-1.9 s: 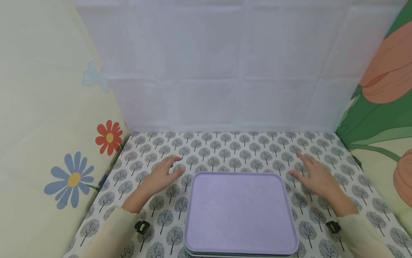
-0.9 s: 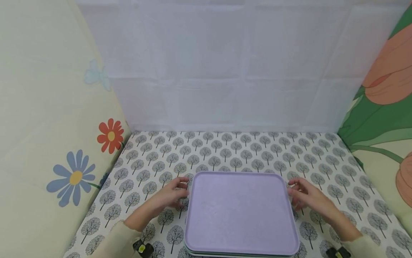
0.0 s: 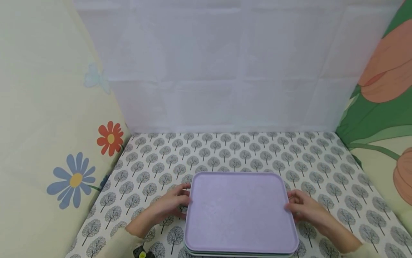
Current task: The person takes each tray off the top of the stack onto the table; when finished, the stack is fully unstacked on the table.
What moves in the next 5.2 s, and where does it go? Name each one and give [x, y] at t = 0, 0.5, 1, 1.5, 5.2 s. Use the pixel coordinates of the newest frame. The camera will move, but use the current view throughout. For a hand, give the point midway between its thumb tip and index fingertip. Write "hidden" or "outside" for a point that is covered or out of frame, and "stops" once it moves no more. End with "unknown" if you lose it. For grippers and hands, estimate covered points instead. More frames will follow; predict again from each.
purple tray: [239, 211] [240, 210] [241, 211] [248, 210] [310, 155]
right hand: [270, 201] [271, 202] [272, 203] [278, 199] [330, 150]

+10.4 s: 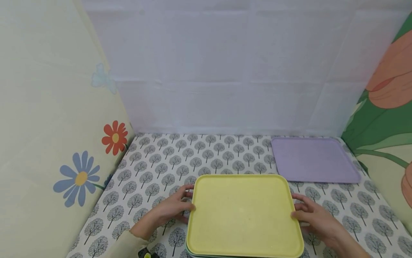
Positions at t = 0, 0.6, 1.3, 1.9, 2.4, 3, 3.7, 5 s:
yellow tray: [244, 214] [244, 213] [247, 208] [252, 188] [248, 173] [248, 155] [242, 152] [238, 154]
right hand: [276, 202] [277, 201] [280, 196] [282, 181] [275, 166] [270, 151] [263, 146] [258, 150]

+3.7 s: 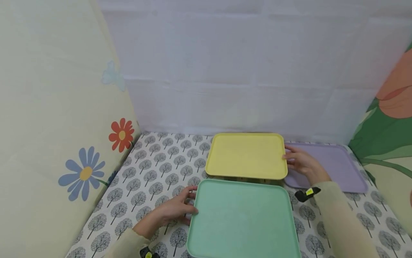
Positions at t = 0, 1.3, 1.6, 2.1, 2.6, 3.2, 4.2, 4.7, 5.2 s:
mint green tray: [243, 220] [243, 220] [243, 220] [243, 220] [243, 220] [243, 220] [239, 219] [235, 218] [222, 213]
left hand: [186, 197] [186, 198] [186, 198] [186, 198] [185, 197] [185, 197] [182, 195] [179, 191] [168, 183]
right hand: [268, 150] [262, 153] [266, 152] [269, 156] [271, 166] [277, 184] [275, 208] stops

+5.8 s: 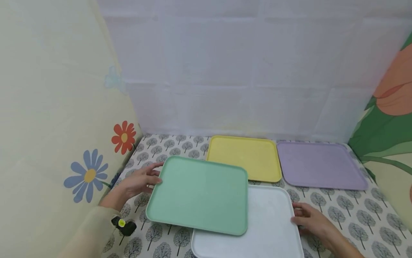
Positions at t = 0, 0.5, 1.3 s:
mint green tray: [200, 193] [187, 180] hidden
left hand: [151, 169] [140, 161] unknown

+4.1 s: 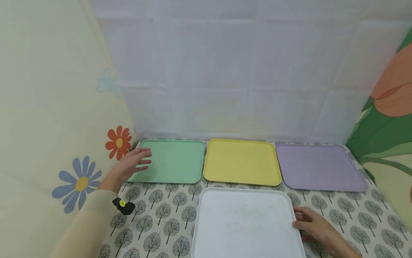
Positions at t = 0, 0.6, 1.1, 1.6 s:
left hand: [140, 150] [162, 170] [175, 193] [185, 206]

